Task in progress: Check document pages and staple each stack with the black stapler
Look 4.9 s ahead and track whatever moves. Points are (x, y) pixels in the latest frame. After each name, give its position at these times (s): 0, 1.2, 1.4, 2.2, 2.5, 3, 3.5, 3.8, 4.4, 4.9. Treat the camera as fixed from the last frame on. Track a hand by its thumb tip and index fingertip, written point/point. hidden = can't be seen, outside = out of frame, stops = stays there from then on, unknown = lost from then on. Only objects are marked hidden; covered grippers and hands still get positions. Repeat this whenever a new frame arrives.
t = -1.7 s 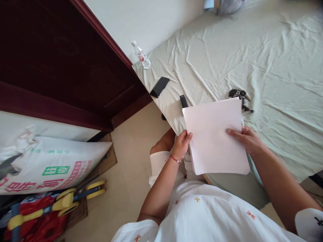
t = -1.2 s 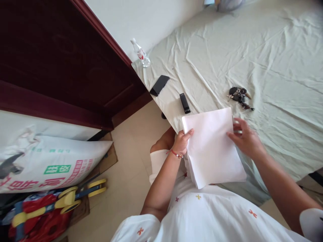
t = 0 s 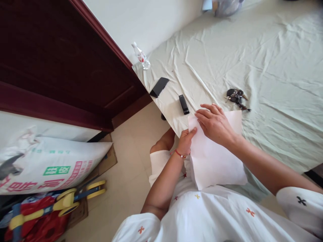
stack of white paper sheets: (217, 151) (214, 145) (214, 137) (216, 141) (218, 139) (217, 142) (215, 139) (214, 136) (213, 135) (217, 145)
left hand: (199, 127)/(200, 129) (200, 133)/(203, 134) (202, 143)/(204, 147) (204, 143)/(208, 147) (192, 121)/(188, 123) (186, 118)/(186, 116) (183, 114)/(180, 113) (182, 112)/(179, 111) (178, 117)/(185, 106) (182, 119)/(182, 116)
right hand: (198, 119)/(192, 117) (198, 111)/(196, 115) (195, 102)/(193, 108) (197, 110)/(198, 114) (196, 111)/(197, 115) (195, 112)/(195, 116) (193, 109)/(194, 113) (193, 106)/(194, 111) (193, 106)/(194, 111) (198, 113)/(200, 118)

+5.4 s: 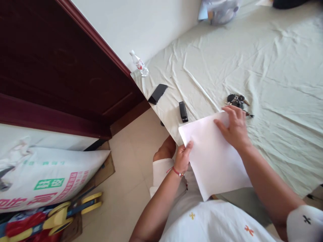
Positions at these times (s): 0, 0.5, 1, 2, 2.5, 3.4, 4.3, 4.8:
stack of white paper sheets: (215, 154) (213, 138) (211, 137) (212, 139) (214, 142) (213, 145) (215, 148) (216, 149)
left hand: (192, 141)/(196, 147) (192, 136)/(194, 138) (191, 139)/(192, 143) (193, 141)/(194, 141) (201, 146)/(201, 142) (199, 150)/(198, 142) (201, 152)/(200, 145) (202, 154)/(200, 145)
right hand: (215, 118)/(219, 108) (225, 126)/(222, 125) (228, 123)/(226, 130) (229, 127)/(230, 122) (226, 134)/(223, 132) (248, 124)/(244, 124) (249, 122)/(245, 124) (247, 121)/(246, 122)

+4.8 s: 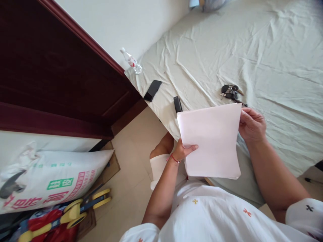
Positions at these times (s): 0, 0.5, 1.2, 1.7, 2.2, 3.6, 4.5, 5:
left hand: (198, 147)/(197, 139) (198, 146)/(196, 139) (197, 140)/(197, 137) (198, 140)/(196, 136) (184, 129)/(179, 127) (181, 122)/(178, 119) (180, 122)/(180, 123) (179, 120)/(177, 119)
right hand: (239, 112)/(239, 112) (230, 114)/(236, 107) (230, 116)/(229, 116) (231, 116)/(231, 117) (229, 117)/(228, 117) stops

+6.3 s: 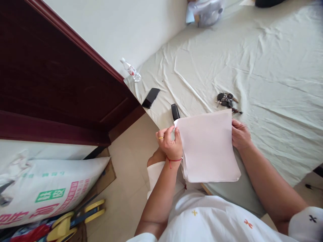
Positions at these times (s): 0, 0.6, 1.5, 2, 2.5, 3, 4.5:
left hand: (177, 128)/(175, 127) (178, 128)/(173, 126) (178, 126)/(175, 121) (179, 127)/(178, 130) (181, 127)/(181, 126) (181, 125)/(181, 123) (191, 135)/(188, 132)
right hand: (224, 125)/(225, 125) (222, 126)/(225, 126) (225, 125)/(225, 125) (225, 124)/(225, 123) (228, 119)/(226, 127) (231, 118)/(225, 126) (225, 123)/(218, 123)

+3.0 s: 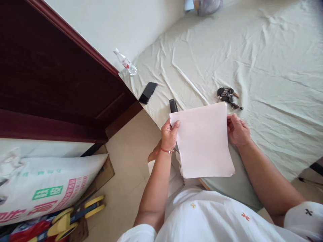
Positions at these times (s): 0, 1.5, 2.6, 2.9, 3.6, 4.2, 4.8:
stack of white paper sheets: (203, 141) (207, 142) (204, 139) (208, 147) (213, 146) (212, 144) (212, 146)
left hand: (180, 122)/(179, 119) (189, 132)/(187, 129) (194, 149)/(193, 144) (186, 143)/(186, 144) (192, 143)/(186, 148) (190, 143)/(186, 147) (189, 141)/(186, 146)
right hand: (231, 114)/(225, 123) (225, 119)/(218, 119) (222, 135)/(219, 134) unknown

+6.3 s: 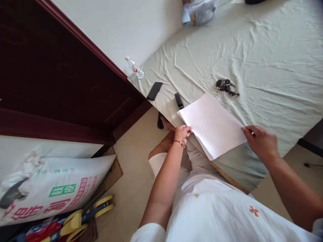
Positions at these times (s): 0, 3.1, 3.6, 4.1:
right hand: (244, 129)/(243, 131) (208, 146)/(204, 147) (245, 134)/(244, 132) (250, 131)/(246, 126)

